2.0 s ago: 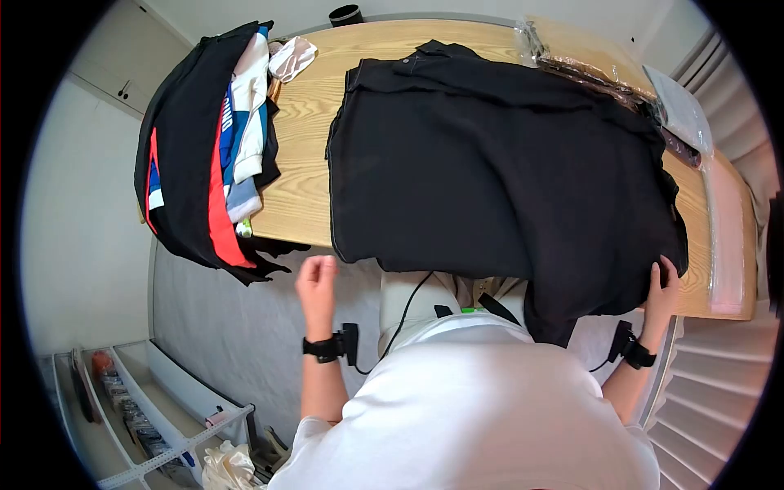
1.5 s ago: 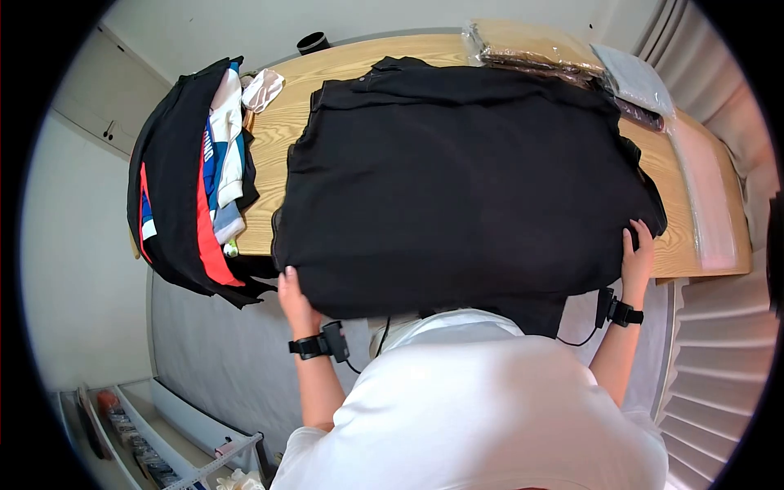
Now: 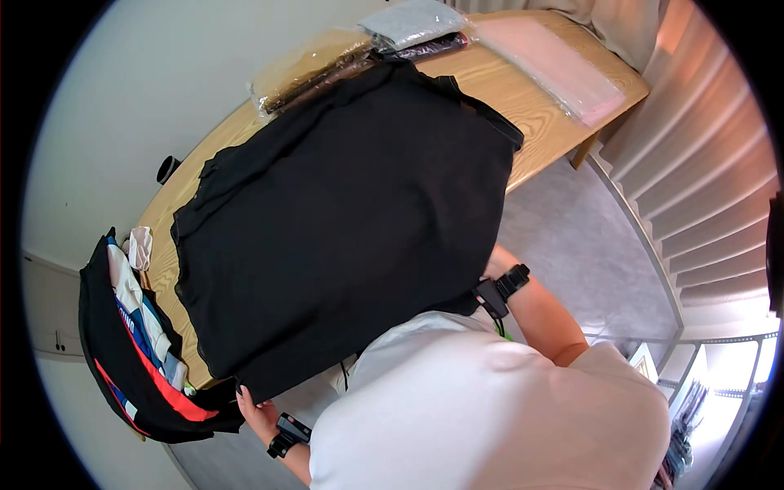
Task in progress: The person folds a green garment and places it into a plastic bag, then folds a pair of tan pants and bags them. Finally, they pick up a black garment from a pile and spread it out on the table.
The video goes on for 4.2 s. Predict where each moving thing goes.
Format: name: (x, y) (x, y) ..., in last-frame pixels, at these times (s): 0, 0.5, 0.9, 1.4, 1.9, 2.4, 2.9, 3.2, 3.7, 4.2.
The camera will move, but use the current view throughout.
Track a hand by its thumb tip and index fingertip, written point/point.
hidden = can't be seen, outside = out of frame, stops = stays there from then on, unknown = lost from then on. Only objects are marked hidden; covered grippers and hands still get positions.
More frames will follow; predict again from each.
black shirt with white stitching: (343, 223) (347, 224) (364, 231) (367, 233) (372, 234) (374, 236) (364, 237) (354, 247) (333, 210) (352, 208)
left hand: (241, 385)/(242, 373) (237, 385)/(239, 376) (233, 382)/(234, 371) (231, 385)/(234, 373) (220, 380)/(222, 366) (204, 375)/(211, 363) (206, 389)/(210, 378) (194, 385)/(191, 368) (208, 292)/(201, 282) (226, 295)/(204, 274)
right hand: (450, 230)/(438, 230) (473, 219)/(464, 210) (529, 203)/(505, 203) (533, 202)/(521, 201) (525, 218)/(513, 200) (506, 260)/(497, 236) (522, 285)/(508, 255) (560, 190)/(540, 178) (478, 125)/(473, 122) (454, 261)/(450, 243)

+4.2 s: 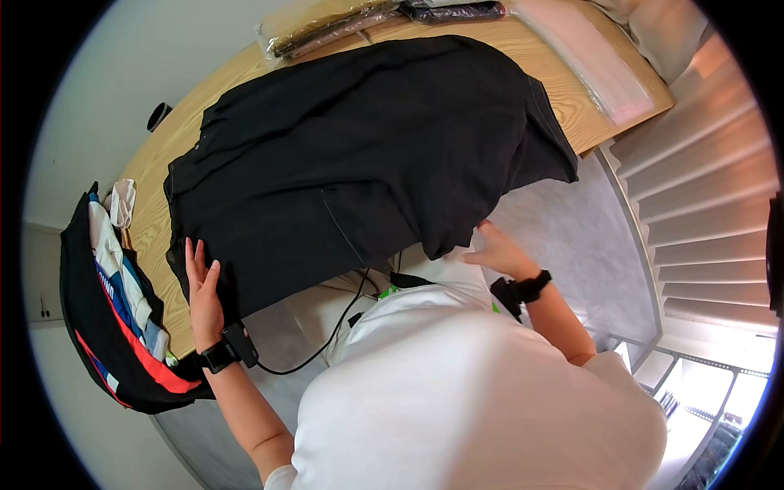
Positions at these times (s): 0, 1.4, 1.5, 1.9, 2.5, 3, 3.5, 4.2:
black shirt with white stitching: (365, 169) (309, 148) (307, 150) (319, 147) (340, 142) (346, 140) (343, 141) (373, 114)
left hand: (213, 260)/(189, 235) (230, 268)/(197, 226) (222, 272)/(190, 230) unknown
right hand: (467, 239)/(465, 219) (438, 38)/(438, 40) (432, 40)/(435, 42) (511, 89)/(517, 90) (540, 120)/(543, 129) (540, 132)/(547, 137) (544, 127)/(545, 124) (533, 146)/(544, 131)

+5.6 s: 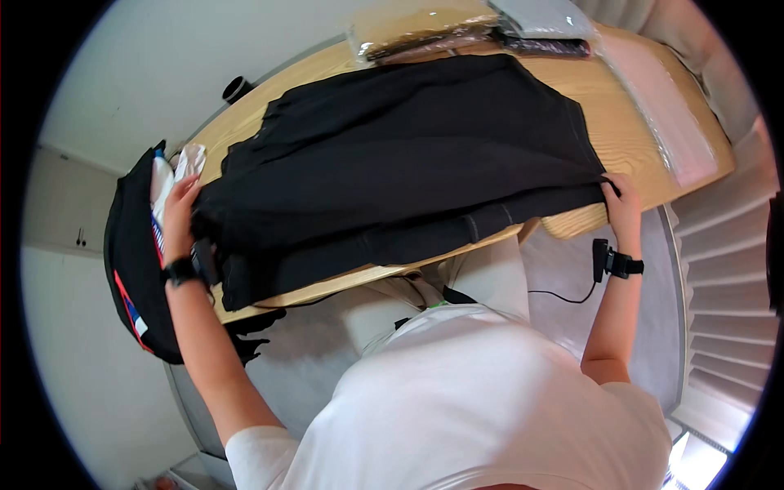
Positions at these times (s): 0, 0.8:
black shirt with white stitching: (404, 171) (388, 169)
left hand: (194, 181)/(198, 175) (253, 206)/(255, 196)

